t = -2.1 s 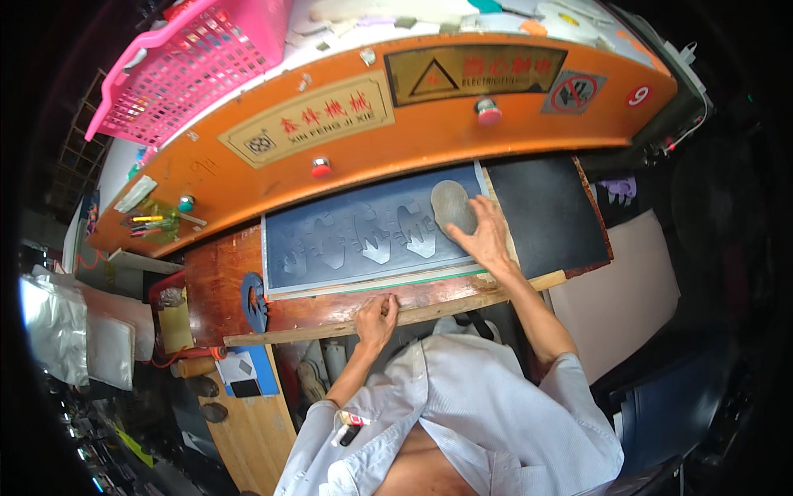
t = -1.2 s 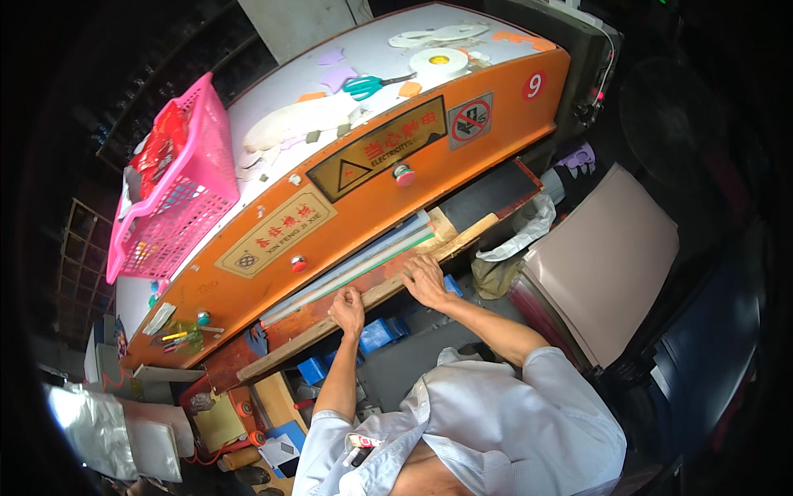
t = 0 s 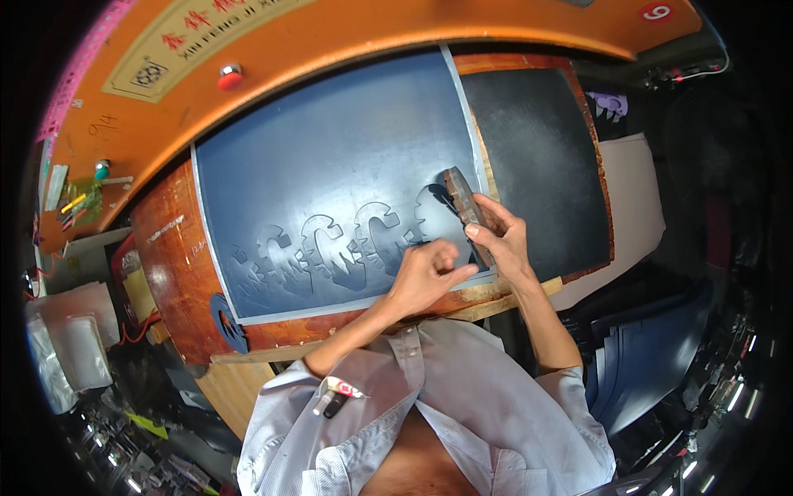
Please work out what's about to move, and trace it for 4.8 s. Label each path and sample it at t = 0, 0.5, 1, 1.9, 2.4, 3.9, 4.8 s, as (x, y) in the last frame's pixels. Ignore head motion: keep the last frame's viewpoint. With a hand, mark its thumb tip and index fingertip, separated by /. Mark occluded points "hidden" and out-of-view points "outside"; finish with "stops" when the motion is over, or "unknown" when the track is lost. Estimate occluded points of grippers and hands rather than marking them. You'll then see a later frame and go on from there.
sole-shaped metal cutting die: (467, 213) (526, 215) (522, 246) (436, 255) (439, 252) (428, 224) (428, 224)
left hand: (462, 268)/(452, 262) (462, 272)/(455, 285) (440, 257)/(436, 268) (394, 234)/(384, 211) (405, 232)/(404, 214) (397, 212)/(396, 196) (387, 218)/(370, 185)
right hand: (466, 230)/(473, 199) (548, 205)/(512, 193) (559, 233)/(502, 215) (465, 228)/(426, 229) (514, 265)/(509, 262) unknown

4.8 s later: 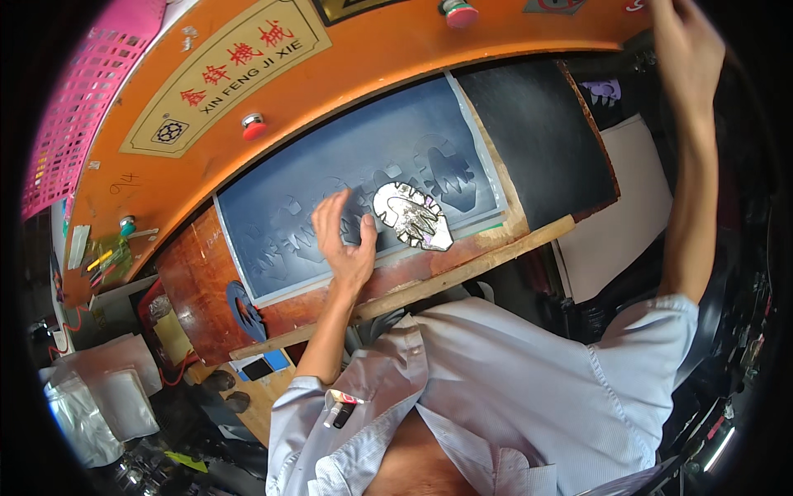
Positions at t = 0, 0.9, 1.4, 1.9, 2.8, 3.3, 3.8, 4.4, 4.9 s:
teal-handled scissors: hidden (393, 248) (436, 248) (432, 247) (433, 238) (424, 247) (434, 243) (425, 246) (426, 245)
left hand: (371, 214)/(349, 188) (388, 238)/(403, 227) (391, 212)/(388, 179) (402, 200)/(409, 180) (404, 202)/(411, 181) (405, 199)/(412, 181) (415, 198)/(425, 189) (419, 196)/(425, 188) (414, 191)/(413, 190)
right hand: outside (390, 286)/(406, 248) (431, 260)/(443, 232) (432, 258)/(445, 245) (439, 245)/(452, 250) (424, 261)/(445, 244) (438, 253)/(447, 259) (427, 253)/(448, 235) (426, 255)/(446, 237)

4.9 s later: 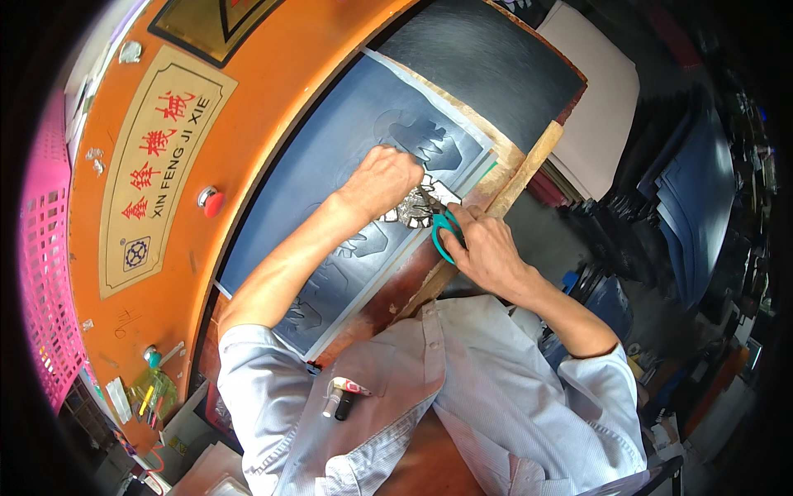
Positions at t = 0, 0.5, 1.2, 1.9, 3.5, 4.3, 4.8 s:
teal-handled scissors: (441, 223) (451, 223) (443, 212) (441, 217) (420, 192) (417, 204) (411, 238)
small olive foam piece: hidden hidden hidden hidden hidden (327, 183) (332, 199)
left hand: (402, 179)/(400, 177) (404, 169)/(408, 166) (408, 184)/(411, 174) (398, 186)/(402, 179) (89, 98)/(88, 112) (311, 182)/(329, 187) (309, 195)/(328, 193)
right hand: (446, 233)/(456, 206) (456, 234)/(463, 217) (452, 220)/(463, 213) (445, 228)/(455, 206) (429, 205)/(420, 176) (416, 236)/(388, 176) (413, 273)/(385, 208)

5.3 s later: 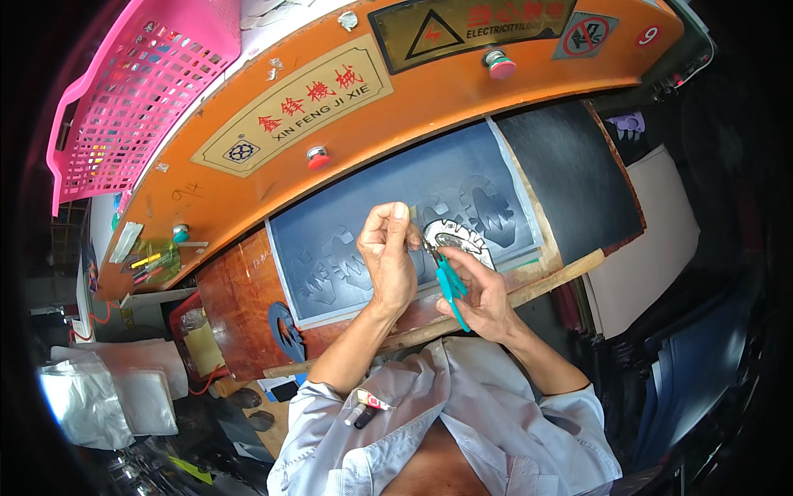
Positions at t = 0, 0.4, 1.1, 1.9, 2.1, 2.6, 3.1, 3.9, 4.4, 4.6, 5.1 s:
teal-handled scissors: (447, 279) (450, 274) (447, 269) outside outside hidden hidden outside hidden hidden hidden
small olive foam piece: (413, 216) (419, 217) (422, 218) hidden hidden hidden hidden outside (476, 189) (489, 223) (472, 244)
left hand: (398, 206)/(408, 214) (406, 209)/(413, 216) (415, 211)/(420, 222) outside outside outside/(299, 0) outside/(305, 5) outside (300, 6)/(294, 10) (302, 67)/(294, 59) (472, 256)/(471, 249)
right hand: (434, 304)/(439, 249) (435, 299)/(439, 246) (444, 282)/(438, 251) outside outside (482, 9)/(484, 1) (495, 111)/(496, 104) outside (476, 195)/(474, 185) (491, 231)/(489, 221) (478, 247)/(475, 239)

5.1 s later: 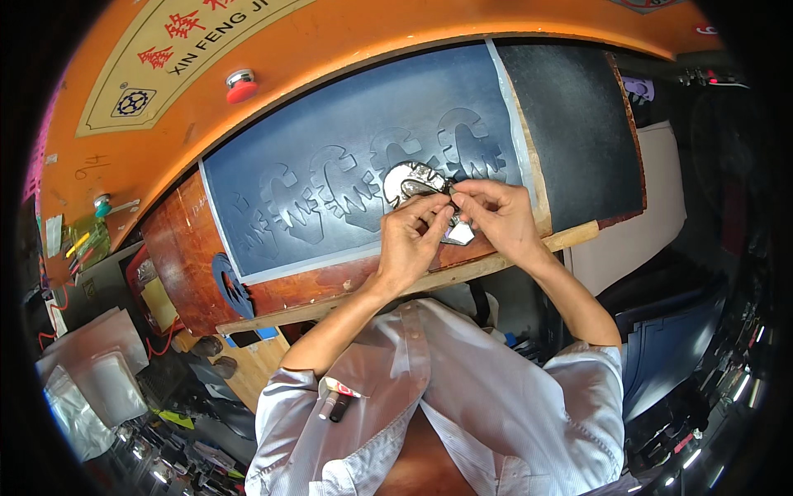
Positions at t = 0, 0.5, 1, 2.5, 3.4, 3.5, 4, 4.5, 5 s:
left hand: (448, 211)/(447, 200) (447, 203)/(447, 198) (438, 200)/(435, 189) (444, 202)/(440, 191) (445, 198)/(442, 193) (443, 197)/(441, 193) (441, 194)/(439, 193) (440, 192)/(438, 191) (438, 191)/(435, 188)

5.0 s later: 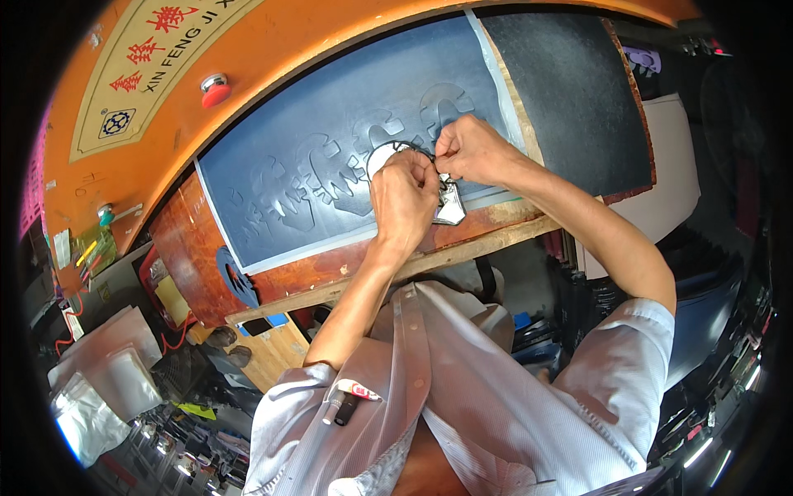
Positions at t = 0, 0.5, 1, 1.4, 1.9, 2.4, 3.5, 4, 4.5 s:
left hand: (427, 171)/(424, 167) (429, 167)/(426, 159) (431, 164)/(429, 157) (382, 236)/(380, 237) (386, 258)/(384, 258) (388, 249)/(386, 249) (381, 254)/(380, 255) (380, 179)/(375, 169) (403, 156)/(396, 142)
right hand: (439, 169)/(443, 163) (434, 164)/(440, 159) (436, 160)/(441, 156) (456, 157)/(456, 152) (441, 164)/(447, 165) (438, 138)/(450, 135) unknown

